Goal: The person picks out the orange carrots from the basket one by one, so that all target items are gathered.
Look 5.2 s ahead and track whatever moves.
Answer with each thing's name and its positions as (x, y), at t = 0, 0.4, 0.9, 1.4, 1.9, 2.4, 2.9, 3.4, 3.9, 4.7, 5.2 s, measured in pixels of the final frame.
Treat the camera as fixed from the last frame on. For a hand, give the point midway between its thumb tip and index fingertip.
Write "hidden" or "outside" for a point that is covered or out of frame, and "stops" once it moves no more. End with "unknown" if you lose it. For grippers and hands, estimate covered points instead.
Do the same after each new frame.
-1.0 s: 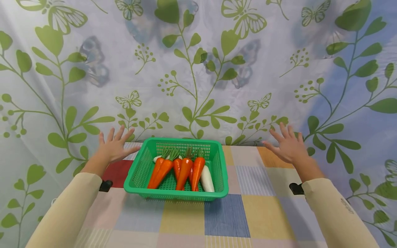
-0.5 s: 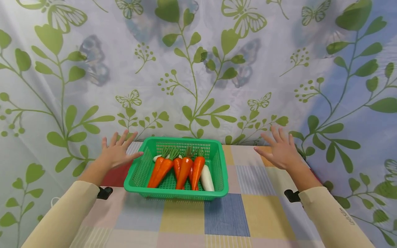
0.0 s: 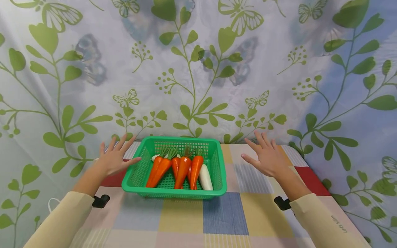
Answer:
left hand: (139, 147) (139, 150) (139, 152) (136, 152) (136, 154) (135, 156) stops
right hand: (248, 148) (235, 154) (223, 156) (215, 156) (209, 154) (204, 152) (200, 152) (197, 155) (196, 157) (196, 160) (196, 161)

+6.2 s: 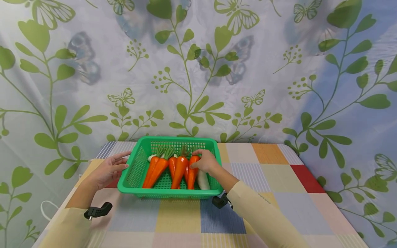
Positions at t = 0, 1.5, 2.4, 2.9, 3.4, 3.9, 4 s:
orange carrot with green top: (193, 171) (196, 163) (206, 160) (216, 158) (230, 161) (236, 170) (236, 172)
right hand: (193, 161) (199, 152) (212, 147) (223, 145) (238, 148) (241, 158) (241, 160)

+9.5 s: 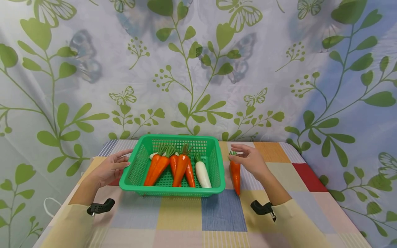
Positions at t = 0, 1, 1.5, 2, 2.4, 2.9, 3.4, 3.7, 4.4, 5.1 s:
right hand: (233, 152) (203, 150) (193, 154) (185, 159) (181, 161) (181, 161) (181, 162) (181, 162) (182, 161) (184, 159)

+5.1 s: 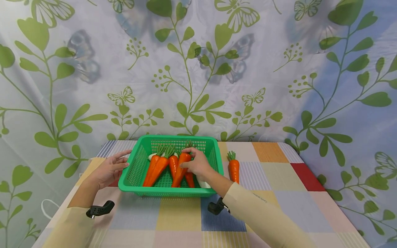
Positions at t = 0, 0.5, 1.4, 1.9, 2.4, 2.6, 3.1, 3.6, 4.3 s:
orange carrot with dark green top: (182, 169) (184, 166) (191, 161) (198, 159) (206, 159) (208, 159) (218, 158) (228, 158) (243, 163)
right hand: (183, 160) (186, 155) (196, 148) (203, 145) (211, 145) (214, 146) (225, 144) (235, 145) (248, 150)

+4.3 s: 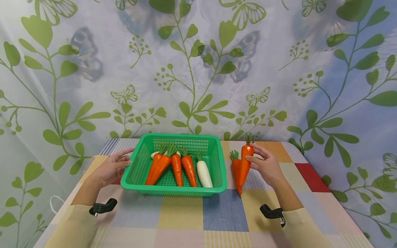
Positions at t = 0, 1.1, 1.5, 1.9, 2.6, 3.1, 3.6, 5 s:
orange carrot with dark green top: (246, 163) (249, 172) (250, 175) (250, 175) (249, 174) (248, 175) (248, 178) (248, 178)
right hand: (252, 150) (252, 160) (251, 163) (250, 164) (249, 163) (250, 163) (252, 162) (222, 151)

